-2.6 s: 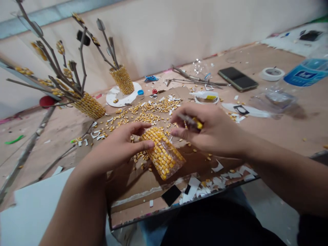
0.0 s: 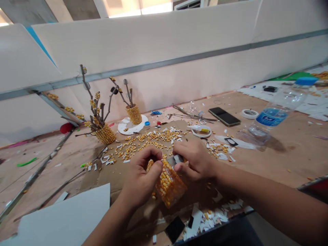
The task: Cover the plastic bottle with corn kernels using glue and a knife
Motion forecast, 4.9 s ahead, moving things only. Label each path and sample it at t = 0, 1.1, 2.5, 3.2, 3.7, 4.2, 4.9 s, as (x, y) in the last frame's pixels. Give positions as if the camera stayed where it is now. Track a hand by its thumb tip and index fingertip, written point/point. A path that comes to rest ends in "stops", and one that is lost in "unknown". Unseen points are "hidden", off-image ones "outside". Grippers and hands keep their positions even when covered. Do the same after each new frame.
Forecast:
yellow utility knife: (179, 159) (195, 166) (179, 163) (178, 160) (177, 159) (183, 146) (183, 147)
corn kernel: (164, 158) (171, 163) hidden hidden hidden hidden hidden
left hand: (161, 161)/(161, 163) (166, 165)/(168, 168) (163, 172)/(159, 154) (164, 175)/(162, 154) (164, 175)/(164, 153) (142, 154)/(141, 159) (143, 178)/(140, 181)
right hand: (171, 169)/(178, 163) (178, 163)/(177, 162) (176, 166)/(171, 165) (172, 165)/(169, 163) (170, 164)/(164, 155) (174, 149)/(175, 149) (174, 150)/(178, 153)

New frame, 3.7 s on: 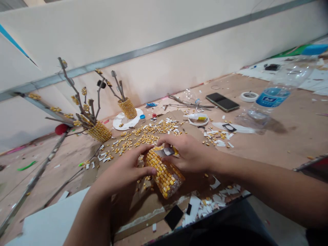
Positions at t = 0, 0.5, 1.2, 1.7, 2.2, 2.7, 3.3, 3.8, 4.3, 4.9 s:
corn-covered plastic bottle: (164, 171) (163, 179) (163, 179) (163, 179) (163, 179) (163, 179) (163, 179) (163, 179) (163, 179) (164, 171)
yellow utility knife: (171, 151) (177, 137) (176, 139) (186, 176) (192, 183) (170, 165) (169, 164) (169, 164) (183, 156) (178, 146)
corn kernel: hidden hidden hidden (157, 165) (162, 163) (158, 162) (160, 161) (161, 162) (161, 156) hidden
left hand: (158, 169)/(157, 146) (134, 150)/(134, 154) (139, 173)/(137, 176) (156, 168)/(145, 171) (164, 165)/(162, 166) (161, 164)/(157, 165) (166, 162)/(157, 164) (169, 164)/(160, 165) (166, 158)/(159, 162) (156, 158)/(153, 147)
right hand: (164, 157)/(157, 148) (167, 141)/(169, 141) (167, 142)/(172, 145) (165, 168)/(161, 165) (171, 172)/(161, 166) (164, 180)/(171, 164) (163, 180)/(171, 164) (163, 181)/(170, 166) (169, 153)/(168, 151) (169, 153)/(175, 158)

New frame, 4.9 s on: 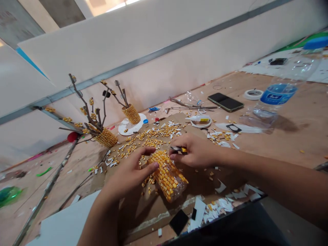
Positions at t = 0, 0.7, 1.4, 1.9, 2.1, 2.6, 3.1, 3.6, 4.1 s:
yellow utility knife: (180, 150) (176, 148) (177, 144) (184, 128) (183, 131) (185, 133) (186, 143) (179, 129) (159, 138)
left hand: (159, 162)/(156, 151) (161, 164)/(160, 150) (162, 165)/(161, 149) (155, 151)/(156, 146) (147, 145)/(144, 145) (137, 145)/(139, 144) (137, 144)/(141, 145) (143, 145)/(145, 146) (149, 157)/(153, 153)
right hand: (171, 157)/(177, 161) (172, 163)/(169, 159) (169, 162)/(166, 148) (180, 132)/(180, 134) (183, 135)/(182, 136) (187, 138)/(187, 141) (193, 143)/(189, 146) (178, 141)/(178, 142) (152, 151)/(154, 140)

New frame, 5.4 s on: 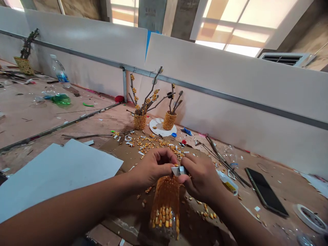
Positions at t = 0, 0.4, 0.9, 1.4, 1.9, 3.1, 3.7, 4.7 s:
yellow utility knife: (181, 171) (186, 163) (195, 177) (197, 173) (187, 187) (206, 152) (192, 157) (193, 155)
left hand: (181, 171)/(175, 166) (178, 170)/(173, 166) (182, 170)/(177, 166) (184, 168)/(177, 166) (161, 201)/(174, 175) (168, 177)/(173, 165) (166, 156)/(169, 156) (176, 162)/(176, 161)
right hand: (178, 180)/(183, 175) (185, 167)/(191, 170) (185, 169)/(176, 164) (188, 169)/(181, 169) (182, 198)/(189, 205) (196, 155)/(197, 160) (189, 160)/(190, 161) (183, 156)/(184, 159)

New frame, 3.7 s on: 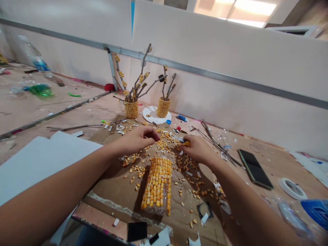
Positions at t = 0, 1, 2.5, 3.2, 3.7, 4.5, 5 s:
yellow utility knife: (184, 142) (184, 140) (171, 155) (188, 132) (188, 140) (175, 142) (175, 146)
large white paper sheet: (49, 163) (49, 163) (49, 163) (49, 163) (49, 163) (46, 166) (44, 169)
left hand: (155, 143)/(159, 142) (166, 147)/(166, 146) (168, 157)/(162, 154) (162, 146)/(158, 143) (158, 134)/(154, 133) unknown
right hand: (181, 146)/(183, 146) (173, 142)/(175, 144) (163, 159)/(172, 160) (187, 134)/(190, 148) (184, 142)/(184, 144) (176, 146)/(175, 146) (180, 150)/(174, 149)

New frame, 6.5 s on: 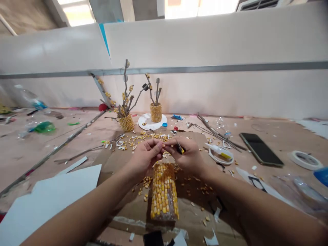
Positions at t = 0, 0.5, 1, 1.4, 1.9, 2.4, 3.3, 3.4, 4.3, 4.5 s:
yellow utility knife: (179, 148) (177, 158) (168, 155) (166, 155) (175, 151) (175, 152) (171, 162) (173, 160) (171, 143) (172, 141)
corn kernel: (164, 145) (162, 150) (159, 151) (161, 151) (162, 153) (160, 152) (158, 157) (158, 156) hidden hidden
left hand: (168, 144)/(164, 149) (166, 151)/(164, 152) (162, 152)/(160, 152) (166, 156)/(163, 153) (163, 155)/(163, 155) (163, 155)/(161, 153) (162, 160)/(159, 157) (160, 159)/(157, 156) (145, 142)/(145, 142) (140, 157)/(141, 159)
right hand: (165, 148)/(163, 149) (165, 156)/(161, 153) (163, 160)/(170, 159) (161, 160)/(167, 160) (159, 152)/(166, 160) (162, 152)/(163, 157) (162, 159)/(159, 159) (162, 159)/(162, 158) (165, 144)/(175, 153) (166, 142)/(174, 150)

